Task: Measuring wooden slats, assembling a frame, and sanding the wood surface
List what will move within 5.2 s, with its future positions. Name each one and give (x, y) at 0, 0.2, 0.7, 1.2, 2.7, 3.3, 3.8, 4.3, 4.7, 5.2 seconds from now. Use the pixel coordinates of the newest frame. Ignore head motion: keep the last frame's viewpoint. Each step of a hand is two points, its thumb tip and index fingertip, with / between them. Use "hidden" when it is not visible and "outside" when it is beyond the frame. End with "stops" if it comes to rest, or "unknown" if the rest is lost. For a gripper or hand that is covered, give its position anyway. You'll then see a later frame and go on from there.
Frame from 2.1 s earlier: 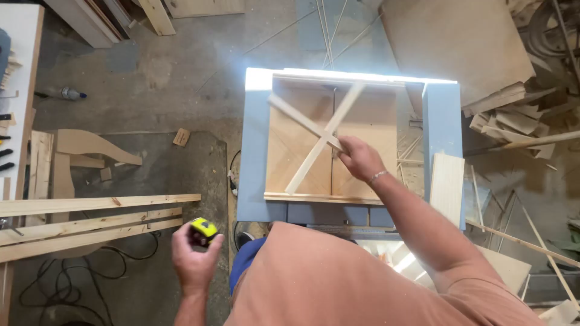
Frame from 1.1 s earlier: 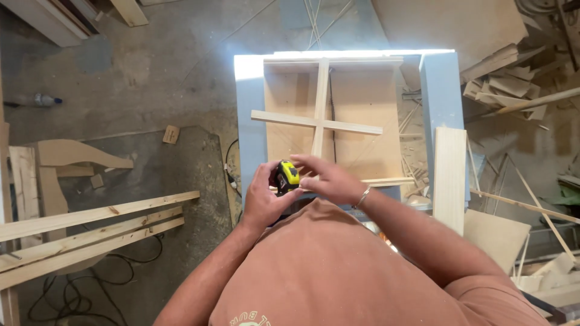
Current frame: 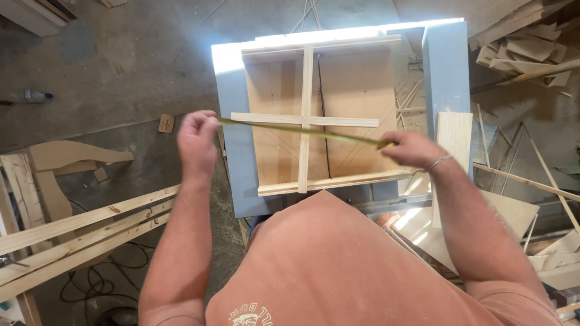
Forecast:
wooden cross: (305, 120) (305, 120) (305, 120) (306, 124) (311, 128) stops
yellow and black tape measure: (391, 148) (414, 148) (411, 142) (410, 142) (412, 145) (407, 146) (404, 144) (397, 146) stops
left hand: (213, 118)/(212, 124) (216, 112)/(217, 116) (228, 113)/(226, 114) (225, 115)/(226, 118) (236, 123)/(238, 121) (245, 133)/(241, 125) stops
right hand: (384, 157)/(379, 154) (399, 136)/(400, 142) (391, 128)/(389, 130) (386, 127)/(381, 128) (388, 127)/(381, 129) (380, 126)/(378, 134) (381, 126)/(378, 129) (378, 125)/(376, 131) stops

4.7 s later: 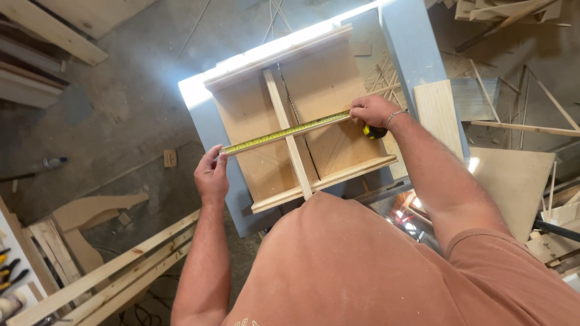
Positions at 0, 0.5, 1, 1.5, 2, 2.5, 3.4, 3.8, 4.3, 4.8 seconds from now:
yellow and black tape measure: (374, 129) (374, 131) (378, 133) (374, 138) (387, 131) (396, 124) (388, 113) (384, 120) (380, 125) (381, 127)
right hand: (351, 114)/(351, 118) (352, 115)/(353, 119) (349, 119)/(357, 123) (342, 122)/(348, 123) (353, 122)/(349, 121) (357, 123)/(357, 129) (352, 105)/(353, 108) (350, 110)/(352, 111) (345, 113)/(352, 113) (346, 115)/(353, 114)

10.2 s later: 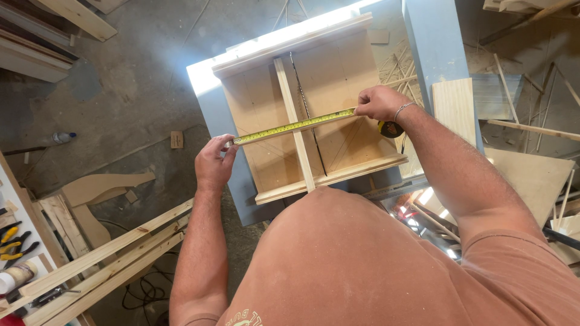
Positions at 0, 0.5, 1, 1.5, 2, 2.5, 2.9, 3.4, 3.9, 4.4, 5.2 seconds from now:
yellow and black tape measure: (391, 128) (392, 123) (392, 125) (383, 136) (386, 136) (395, 126) (397, 125) (396, 124) (396, 127) (359, 176) (331, 217)
left hand: (236, 147)/(234, 137) (238, 146)/(235, 138) (237, 147)/(235, 138) (238, 147)/(236, 141) (238, 149)/(237, 143) (242, 147)/(238, 142) (243, 146)/(241, 141) (244, 147)/(242, 142) (246, 149)/(238, 140) (240, 151)/(225, 133) (316, 198)/(313, 180)
right hand: (358, 113)/(365, 115) (358, 112)/(367, 112) (360, 112)/(366, 112) (355, 114)/(365, 114) (360, 115)/(365, 113) (364, 106)/(365, 104) (367, 105)/(370, 103) (371, 106)/(370, 105) (372, 108)/(371, 105) (365, 127)/(359, 136) (321, 192)/(323, 193)

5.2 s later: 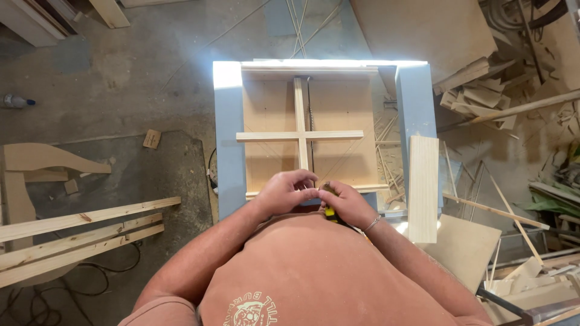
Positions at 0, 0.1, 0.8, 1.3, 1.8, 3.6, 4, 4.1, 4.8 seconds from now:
yellow and black tape measure: (330, 211) (326, 211) (329, 211) (343, 190) (343, 175) (341, 168) stops
long notched pine slat: (72, 241) (72, 241) (72, 241) (72, 241) (72, 241) outside outside outside (170, 147)
long notched pine slat: (75, 257) (75, 257) (75, 257) (75, 257) (75, 257) outside outside outside (108, 183)
left hand: (318, 192)/(316, 178) (323, 193)/(320, 182) (304, 186)/(303, 184) (296, 207)/(287, 223) (269, 240)/(271, 251) outside unknown
right hand: (319, 192)/(319, 196) (307, 192)/(306, 187) (316, 205)/(316, 195) (329, 176)/(333, 168) (335, 165)/(333, 159) (217, 187)/(222, 185) (150, 324)/(114, 282) outside/(106, 301) (121, 232)/(135, 200)

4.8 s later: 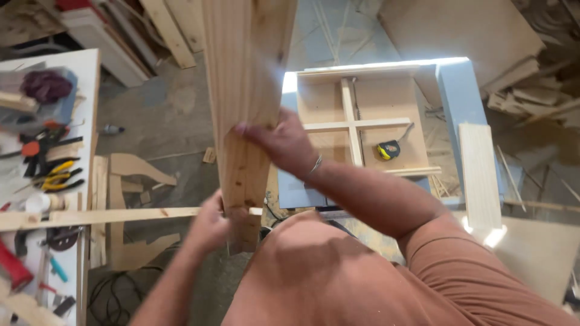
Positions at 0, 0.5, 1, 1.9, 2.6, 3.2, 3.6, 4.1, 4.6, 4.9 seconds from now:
wooden cross: (352, 124) (352, 124) (352, 124) (352, 124) (348, 123) (357, 194) (369, 213) (379, 227) (370, 240) (344, 224)
long notched pine slat: (265, 81) (394, 95) (423, 93) (415, 103) (418, 114) (418, 114) (418, 114) (418, 114) (418, 114) (418, 129)
long notched pine slat: (228, 100) (252, 96) (285, 96) (284, 114) (260, 113) (273, 121) (279, 131) (299, 144) (274, 155) (267, 154)
left hand: (244, 204)/(238, 194) (255, 141)/(256, 145) (295, 147)/(288, 149) (292, 166)/(288, 170) (277, 165)/(270, 168) (265, 176)/(280, 174) (266, 183)/(283, 186) (291, 198)/(303, 204) (281, 225)/(282, 234) (280, 225)/(280, 233)
right hand: (237, 129)/(240, 120) outside (412, 82)/(432, 58) (406, 111)/(429, 94) (358, 127)/(355, 120) (368, 200)/(365, 191) (377, 219)/(377, 209) (388, 229)/(386, 222) (375, 240)/(378, 237) (430, 205)/(448, 190)

